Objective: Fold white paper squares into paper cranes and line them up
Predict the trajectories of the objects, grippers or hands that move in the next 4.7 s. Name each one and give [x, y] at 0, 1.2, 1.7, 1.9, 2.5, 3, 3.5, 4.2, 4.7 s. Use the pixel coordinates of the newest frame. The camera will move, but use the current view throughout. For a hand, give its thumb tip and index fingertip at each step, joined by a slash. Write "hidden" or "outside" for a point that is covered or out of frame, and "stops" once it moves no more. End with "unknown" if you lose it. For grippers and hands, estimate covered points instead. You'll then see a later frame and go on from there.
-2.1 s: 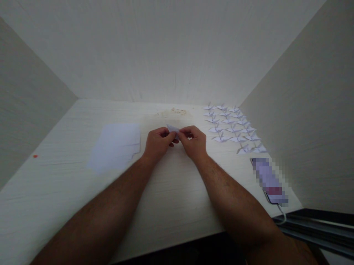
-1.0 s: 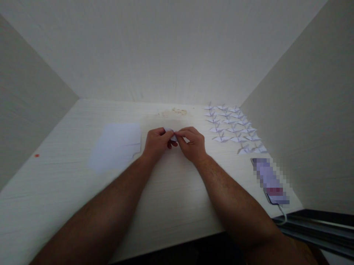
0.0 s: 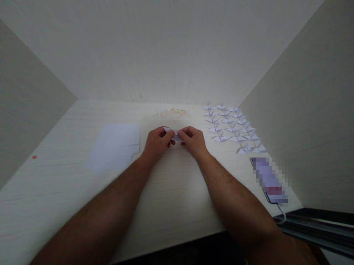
left hand: [175, 132]/[174, 137] [176, 133]/[174, 136] [174, 133]/[172, 136] [173, 132]/[171, 136] [169, 126]/[172, 131] [178, 134]/[176, 129] [176, 134]/[173, 139] stops

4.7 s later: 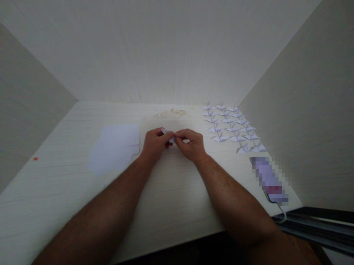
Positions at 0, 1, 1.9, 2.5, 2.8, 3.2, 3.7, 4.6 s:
partly folded white paper crane: [170, 137] [172, 135] [171, 135] [170, 136] [171, 134] [176, 130] [175, 130] [179, 133]
left hand: [174, 133]/[172, 138] [174, 133]/[174, 135] [174, 134]/[173, 135] [173, 135]/[171, 135] [175, 133]/[174, 134] [175, 133]/[172, 132] [175, 133]/[172, 131] [175, 136]/[174, 134]
right hand: [176, 137]/[174, 138] [175, 136]/[178, 136] [174, 136]/[176, 138] [172, 136]/[176, 140] [175, 134]/[178, 137] [180, 130]/[181, 132] [178, 130]/[179, 132] [176, 135]/[180, 131]

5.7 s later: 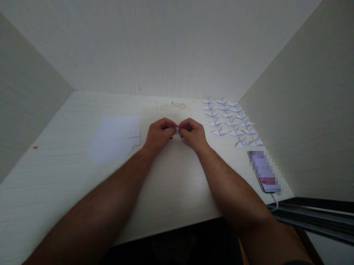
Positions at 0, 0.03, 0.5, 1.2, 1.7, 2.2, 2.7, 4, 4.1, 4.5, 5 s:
left hand: [176, 130]/[175, 127] [176, 130]/[176, 127] [175, 131]/[175, 128] [173, 131]/[174, 129] [174, 131]/[173, 128] [176, 129]/[174, 127] [176, 127]/[173, 125] [177, 128]/[173, 124] [177, 128]/[173, 124] [176, 129]/[169, 125] [176, 128]/[172, 123]

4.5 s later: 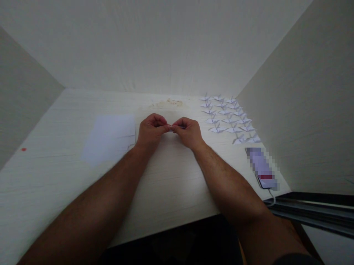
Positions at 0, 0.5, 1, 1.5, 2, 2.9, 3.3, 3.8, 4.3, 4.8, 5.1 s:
partly folded white paper crane: [170, 127] [171, 126] [174, 120] [172, 124] stops
left hand: [172, 127]/[164, 123] [173, 126]/[168, 121] [172, 125]/[168, 119] [171, 124]/[166, 123] [172, 124]/[169, 123] [177, 126]/[172, 124] [175, 126]/[172, 123] [174, 125]/[172, 123] [170, 124]/[170, 121] [171, 125]/[171, 124] [171, 124]/[170, 124]
right hand: [171, 126]/[174, 128] [172, 126]/[175, 129] [178, 118]/[179, 120] [174, 124]/[177, 124] [175, 124]/[176, 124] [172, 125]/[176, 124] [174, 124]/[176, 124] stops

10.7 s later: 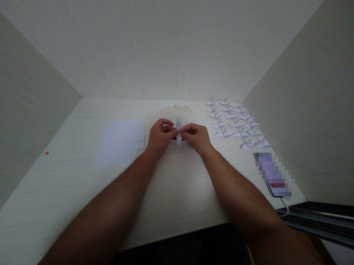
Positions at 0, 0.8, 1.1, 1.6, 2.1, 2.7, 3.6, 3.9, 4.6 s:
left hand: [180, 131]/[172, 126] [181, 131]/[178, 125] [180, 131]/[177, 130] [179, 133]/[176, 130] [179, 133]/[177, 132] [180, 133]/[178, 133] [179, 130]/[178, 130] stops

